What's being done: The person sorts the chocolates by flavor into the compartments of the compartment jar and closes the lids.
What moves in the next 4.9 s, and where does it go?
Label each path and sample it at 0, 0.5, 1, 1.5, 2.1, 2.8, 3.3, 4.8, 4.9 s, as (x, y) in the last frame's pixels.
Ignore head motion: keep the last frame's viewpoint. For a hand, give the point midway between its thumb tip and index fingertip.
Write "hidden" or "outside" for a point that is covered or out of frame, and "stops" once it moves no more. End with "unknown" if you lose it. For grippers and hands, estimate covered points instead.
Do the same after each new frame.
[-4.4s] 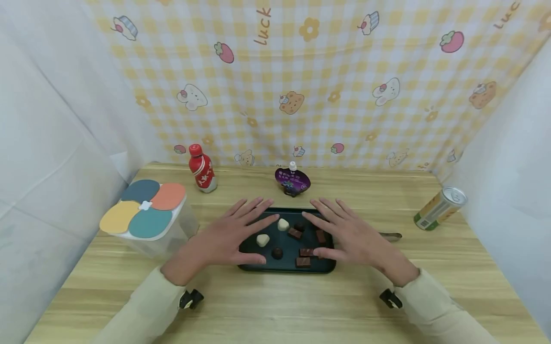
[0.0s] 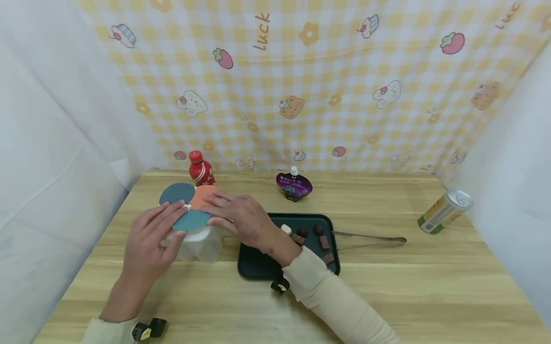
metal tongs: (369, 240) (369, 240) (369, 240) (369, 240) (369, 240) (369, 240) (367, 239) (359, 233) (355, 231)
left hand: (182, 221) (176, 214) (171, 205) stops
right hand: (200, 216) (193, 207) (190, 196) (196, 194) (270, 208) (370, 239) (376, 243) (373, 241) (367, 238)

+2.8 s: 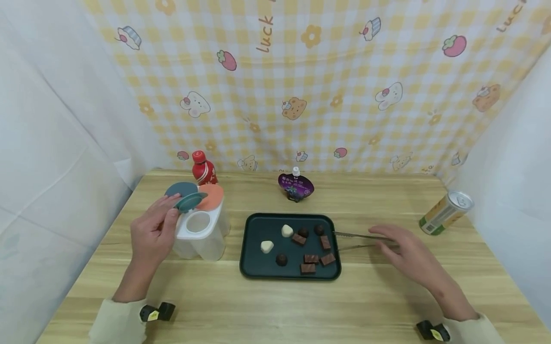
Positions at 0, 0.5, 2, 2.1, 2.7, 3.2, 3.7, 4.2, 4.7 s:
metal tongs: (368, 240) (368, 239) (360, 233) (356, 231) (309, 237) (297, 244) (295, 244) (295, 245) (289, 229)
white heart-shaped chocolate: (267, 247) (267, 247) (267, 247) (267, 247) (267, 247) (267, 247) (266, 246) (265, 247) (256, 227)
right hand: (371, 239) (377, 243) (374, 241) (368, 238) (313, 239) (302, 244) (298, 246) (298, 246) (298, 231)

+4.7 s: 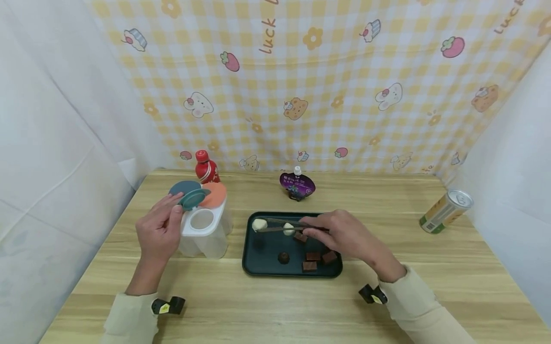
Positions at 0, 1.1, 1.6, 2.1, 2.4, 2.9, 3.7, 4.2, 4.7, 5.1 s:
metal tongs: (291, 226) (240, 219) (240, 219) (257, 217) (279, 220) (311, 232) (314, 232) (314, 232) (314, 231) (311, 227)
white heart-shaped chocolate: (259, 225) (204, 214) (218, 244) stops
right hand: (300, 229) (247, 224) (247, 223) (264, 223) (284, 226) (314, 236) stops

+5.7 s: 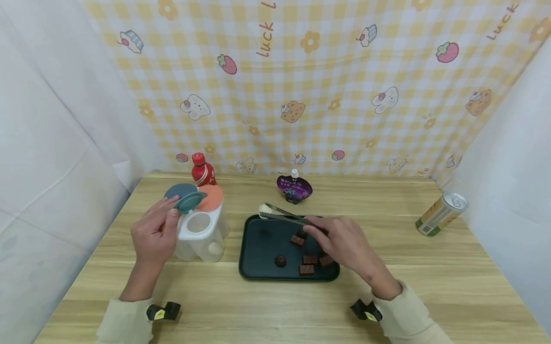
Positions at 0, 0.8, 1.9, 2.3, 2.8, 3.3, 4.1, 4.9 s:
metal tongs: (295, 219) (247, 220) (238, 223) (257, 226) (312, 227) (343, 227) stops
white heart-shaped chocolate: (265, 210) (209, 213) (206, 243) stops
right hand: (302, 225) (255, 228) (246, 230) (267, 233) (319, 231) (347, 231) (349, 232) (321, 211)

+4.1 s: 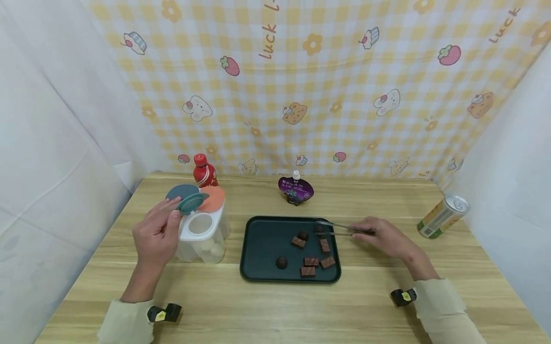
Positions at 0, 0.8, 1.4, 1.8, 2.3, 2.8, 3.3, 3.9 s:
left hand: (174, 208) (174, 208) (175, 208) (175, 208) (176, 209) (181, 215) (182, 222) (184, 220)
right hand: (350, 234) (322, 213) (230, 193) (197, 193) (192, 195) (195, 205) (196, 210) (195, 212)

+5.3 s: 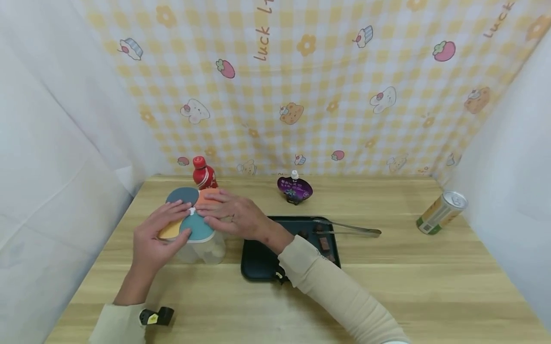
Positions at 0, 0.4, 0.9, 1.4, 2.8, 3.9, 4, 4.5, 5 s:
left hand: (186, 221) (179, 222) (166, 224) (175, 241) (185, 231) (183, 226) (182, 228) (181, 224) (179, 223)
right hand: (197, 219) (197, 217) (193, 231) (206, 220) (201, 229) (199, 225) (198, 226) (195, 218) (195, 214)

